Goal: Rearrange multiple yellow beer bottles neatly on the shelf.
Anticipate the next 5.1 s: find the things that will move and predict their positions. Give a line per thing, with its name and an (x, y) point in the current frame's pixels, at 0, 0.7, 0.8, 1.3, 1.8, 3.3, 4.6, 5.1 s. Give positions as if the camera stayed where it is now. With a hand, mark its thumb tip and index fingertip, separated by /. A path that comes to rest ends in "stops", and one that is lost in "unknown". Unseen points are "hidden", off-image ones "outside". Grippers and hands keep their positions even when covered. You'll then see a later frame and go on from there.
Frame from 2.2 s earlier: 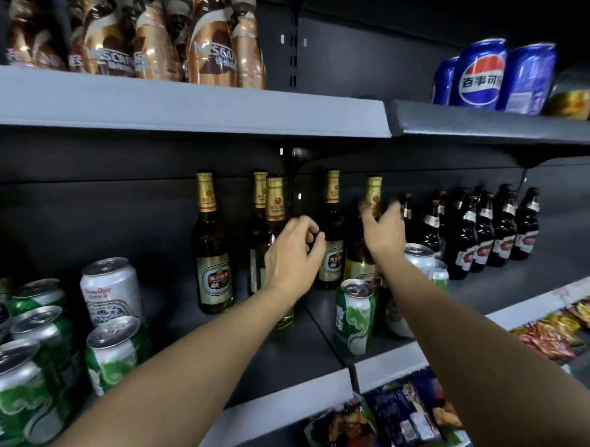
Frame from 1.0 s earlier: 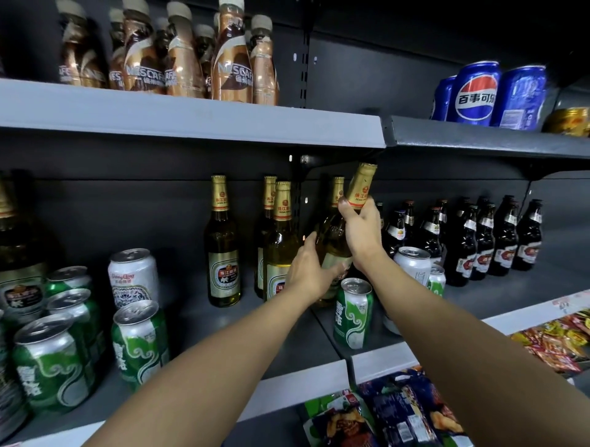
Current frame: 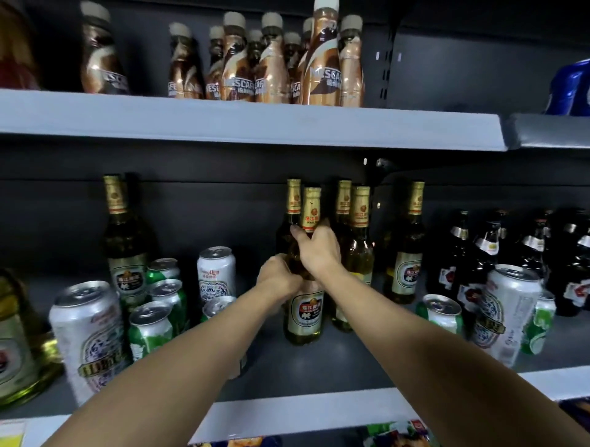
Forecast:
yellow beer bottle: (306, 277) (300, 266) stops
yellow beer bottle: (407, 251) (407, 251) (407, 251) (407, 251) (407, 251) (407, 251) (441, 238) (451, 251)
tall silver beer can: (217, 275) (217, 275) (219, 276) (229, 282) (431, 320) outside outside outside
green beer can: (222, 327) (222, 327) (222, 327) (234, 344) (507, 354) outside outside outside
left hand: (307, 283)/(298, 268) (254, 242)/(243, 243) (224, 239)/(210, 233) (247, 270)/(227, 257) (461, 272)/(422, 255) outside (430, 267)/(397, 259) (421, 264)/(387, 257)
right hand: (292, 222)/(307, 227) (260, 233)/(263, 220) (215, 276)/(225, 260) (216, 323)/(248, 301) (501, 308)/(512, 295) outside (398, 219)/(403, 210) (404, 226)/(404, 211)

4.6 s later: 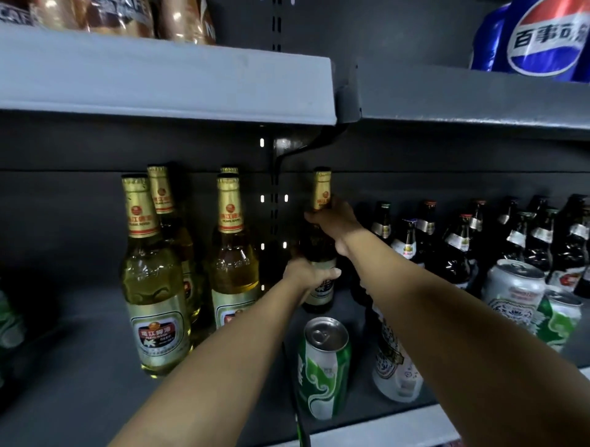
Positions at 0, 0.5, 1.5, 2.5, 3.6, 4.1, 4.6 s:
yellow beer bottle: (320, 249) (308, 259) (276, 297) (73, 283) (101, 254) (93, 249) (93, 249)
left hand: (343, 272)/(313, 261) (323, 272)/(292, 262) (310, 324)/(304, 353) (110, 307)/(75, 282) (130, 307)/(104, 288) unknown
right hand: (303, 216)/(314, 204) (295, 227)/(303, 206) (237, 251)/(250, 233) (28, 227)/(84, 217) (73, 226)/(108, 208) (5, 250)/(27, 217) outside

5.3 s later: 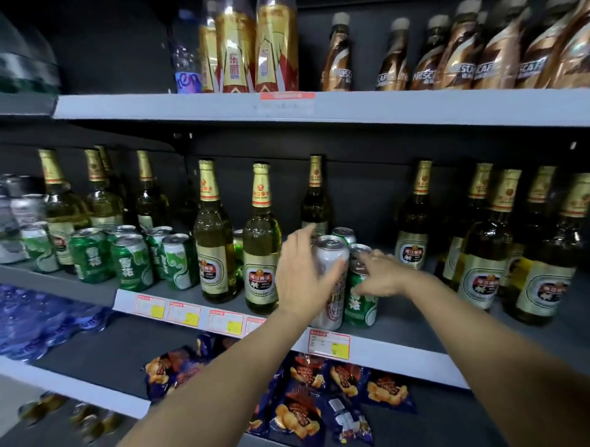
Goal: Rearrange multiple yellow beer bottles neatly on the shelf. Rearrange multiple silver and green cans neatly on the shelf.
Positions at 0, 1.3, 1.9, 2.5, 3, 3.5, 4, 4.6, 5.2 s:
yellow beer bottle: (261, 249) (352, 248) (458, 254) (423, 241) (426, 238) (430, 241) (430, 241) hidden hidden
left hand: (344, 252)/(317, 223) (374, 292)/(318, 268) (477, 301)/(425, 268) (436, 274)/(404, 252) (432, 279)/(404, 248) (422, 316)/(411, 299) (193, 343)/(192, 333) outside outside
right hand: (354, 290)/(353, 254) (327, 230)/(365, 188) (455, 219)/(467, 221) (420, 206)/(431, 208) (417, 216)/(445, 206) (410, 250)/(416, 224) (211, 293)/(207, 268) outside outside

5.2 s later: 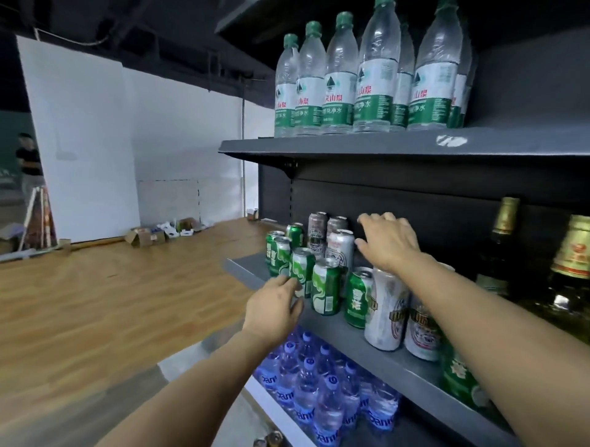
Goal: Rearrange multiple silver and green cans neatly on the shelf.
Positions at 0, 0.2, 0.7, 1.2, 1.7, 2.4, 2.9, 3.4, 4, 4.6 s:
tall silver beer can: (339, 253) (339, 253) (334, 254) (348, 248) (347, 245) (348, 246) (345, 246) (345, 246) (349, 247) (354, 245)
green beer can: (295, 236) (295, 236) (295, 236) (295, 236) (295, 236) (295, 236) (292, 233) (292, 221) (382, 257) (398, 277)
left hand: (301, 290)/(298, 281) (287, 260)/(286, 257) (291, 219)/(293, 213) (310, 217)/(313, 209) (325, 224)/(325, 213) (322, 226)/(324, 207) (302, 232)/(303, 224) (299, 218)/(297, 216) (354, 234)/(361, 223) (369, 255)/(375, 249)
right hand: (357, 233)/(359, 217) (328, 229)/(342, 219) (326, 238)/(348, 236) (349, 235)/(363, 228) (351, 232)/(368, 221) (355, 242)/(374, 223) (344, 215)/(371, 205) (318, 217)/(331, 207) (373, 259)/(395, 241) (389, 258)/(417, 259)

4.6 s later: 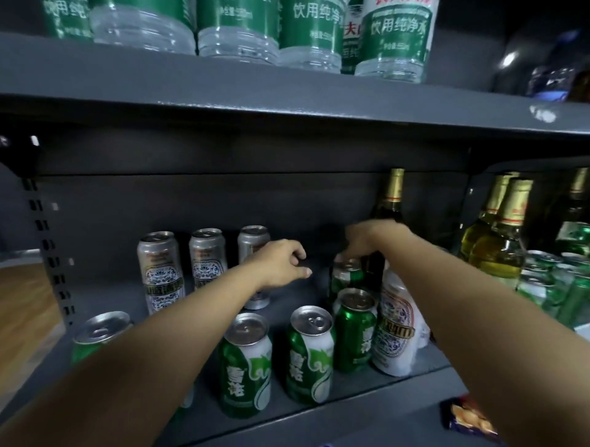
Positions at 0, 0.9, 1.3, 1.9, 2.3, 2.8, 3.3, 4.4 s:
tall silver beer can: (398, 323) (420, 293) (334, 227) (297, 262) (297, 264) (298, 268) (297, 265) (310, 270)
left hand: (311, 271)/(305, 259) (301, 254)/(297, 245) (253, 236)/(266, 226) (264, 242)/(262, 223) (264, 243)/(262, 222) (304, 222)/(310, 207) (296, 227)/(290, 217) (308, 254)/(308, 229)
right hand: (335, 264)/(353, 251) (426, 276)/(402, 247) (348, 210)/(342, 198) (304, 249)/(283, 223) (302, 239)/(299, 205) (414, 286)/(404, 243) (415, 280)/(395, 252) (316, 244)/(306, 235)

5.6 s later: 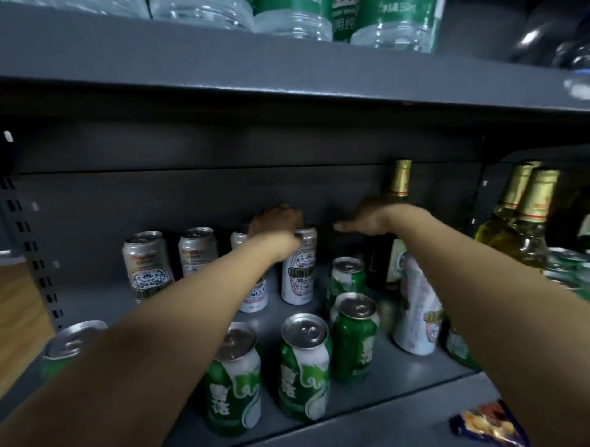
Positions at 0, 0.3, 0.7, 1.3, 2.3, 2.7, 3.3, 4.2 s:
tall silver beer can: (420, 306) (423, 303) (413, 240) (185, 251) (144, 287) (137, 294) (137, 294) hidden
green beer can: (72, 350) (72, 350) (72, 350) (72, 350) (71, 388) (51, 373) (391, 276) (382, 304)
green beer can: (122, 385) (122, 385) (122, 385) (122, 385) (122, 385) outside (537, 370) (486, 342)
left hand: (300, 230)/(301, 222) (370, 235)/(366, 221) (350, 254)/(362, 211) (184, 245)/(178, 228) (106, 333)/(95, 326) (72, 367)/(85, 328) (422, 262)/(371, 238) (393, 290)/(376, 268)
right hand: (329, 226)/(356, 223) (420, 288)/(416, 245) (402, 214)/(412, 186) (163, 232)/(179, 200) (83, 263)/(153, 240) (92, 392)/(130, 322) (451, 313)/(464, 262) (418, 329)/(413, 277)

